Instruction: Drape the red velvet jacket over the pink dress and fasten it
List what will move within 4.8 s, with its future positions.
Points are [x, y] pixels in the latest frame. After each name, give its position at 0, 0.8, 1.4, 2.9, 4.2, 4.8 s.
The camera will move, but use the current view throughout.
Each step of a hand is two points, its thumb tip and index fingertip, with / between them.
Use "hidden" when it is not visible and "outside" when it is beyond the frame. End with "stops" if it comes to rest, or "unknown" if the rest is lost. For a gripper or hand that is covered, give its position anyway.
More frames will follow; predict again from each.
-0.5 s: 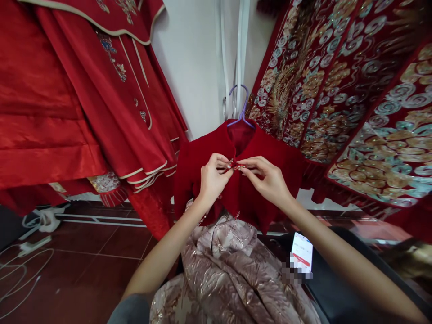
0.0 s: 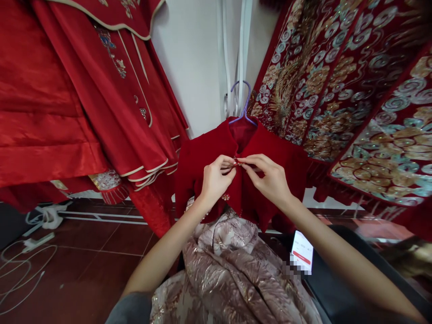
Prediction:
left hand: [235, 169]/[235, 165] [242, 169]/[243, 169] [244, 169]/[246, 168] [213, 186]/[212, 181] [217, 184]/[215, 180] [215, 188]/[213, 180]
right hand: [246, 167]/[236, 162] [244, 166]/[249, 151] [243, 166]/[249, 154] [223, 187]/[224, 180] [221, 180]/[218, 177] [225, 185]/[222, 180]

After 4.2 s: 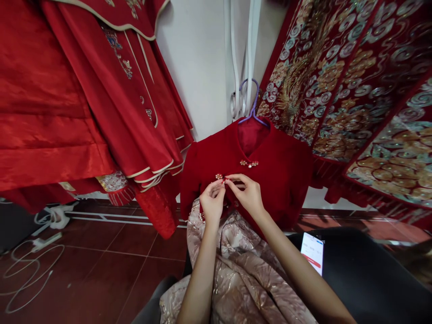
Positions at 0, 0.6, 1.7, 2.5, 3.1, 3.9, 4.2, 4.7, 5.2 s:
left hand: [224, 185]/[223, 181] [222, 189]/[221, 181] [230, 216]/[226, 205] [229, 214]/[227, 209] [230, 214]/[230, 209] [231, 211]/[233, 206] [228, 211]/[232, 206] [224, 214]/[229, 209] [228, 212]/[230, 210]
right hand: [229, 181]/[226, 178] [233, 186]/[230, 181] [234, 213]/[233, 210] [233, 210]/[233, 209] [235, 210]/[233, 209] [239, 207]/[237, 205] [241, 207]/[236, 204] [246, 206]/[241, 201] [237, 209]/[235, 205]

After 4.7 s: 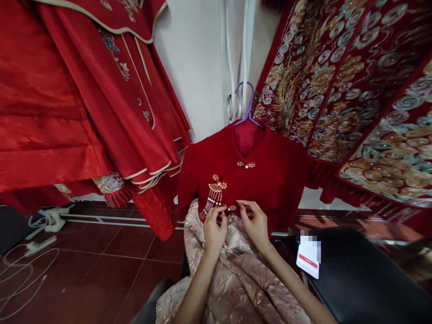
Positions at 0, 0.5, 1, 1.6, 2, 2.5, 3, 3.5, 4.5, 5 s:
red velvet jacket: [243, 176] [243, 176] [243, 177] [243, 177] [245, 178] [245, 178] [246, 178] [248, 179] [250, 153] [255, 160]
left hand: [221, 215]/[226, 210] [226, 213]/[227, 211] [225, 214]/[225, 212] [221, 200]/[221, 197] [220, 185]/[220, 182] [223, 183]/[222, 183] [249, 171]/[249, 163] [250, 167]/[252, 169] [194, 147]/[200, 127] [186, 149]/[194, 146]
right hand: [243, 207]/[238, 202] [234, 210]/[233, 206] [232, 212]/[232, 210] [241, 219]/[239, 215] [251, 222]/[250, 218] [249, 222]/[248, 218] [258, 236]/[255, 230] [257, 227]/[248, 220] [294, 151]/[297, 133] [302, 145]/[302, 148]

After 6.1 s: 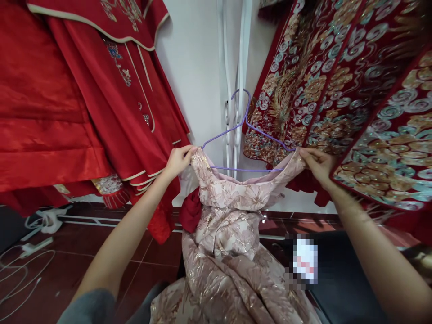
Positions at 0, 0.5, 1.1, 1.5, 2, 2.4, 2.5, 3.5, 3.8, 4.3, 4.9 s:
left hand: [196, 148]/[199, 153] [187, 174]/[189, 177] [211, 156]/[215, 160] [207, 152]/[208, 158] [206, 154]/[208, 159] [201, 161]/[209, 164] [192, 160]/[199, 159] [206, 149]/[208, 145] [187, 157]/[193, 164] unknown
right hand: [300, 153]/[297, 150] [301, 165]/[299, 161] [294, 196]/[292, 194] [325, 184]/[322, 183] [309, 153]/[304, 152] [283, 146]/[280, 142] [282, 146]/[279, 143] [286, 146]/[280, 140] [301, 159]/[294, 153] unknown

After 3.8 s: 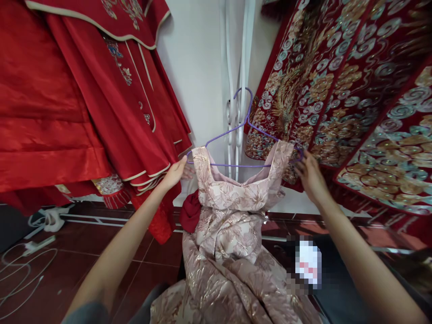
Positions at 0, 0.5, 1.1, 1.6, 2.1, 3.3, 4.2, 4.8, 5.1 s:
red velvet jacket: [191, 212] [192, 212] [194, 212] [246, 184] [242, 179] [249, 179] [243, 166] [249, 164] [251, 175]

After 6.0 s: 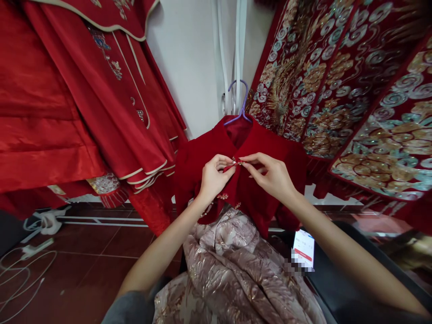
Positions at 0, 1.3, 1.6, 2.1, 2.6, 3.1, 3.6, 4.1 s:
left hand: [235, 168]/[231, 164] [237, 167]/[237, 170] [240, 168]/[240, 168] [231, 175]/[244, 170] [227, 176]/[244, 169] [215, 189]/[223, 202] [204, 189]/[210, 185] [206, 188]/[213, 183]
right hand: [245, 165]/[239, 161] [241, 168]/[244, 160] [239, 168]/[243, 158] [234, 200]/[253, 172] [267, 193]/[267, 176] [241, 202]/[239, 191] [225, 192]/[235, 181] [224, 186]/[224, 178]

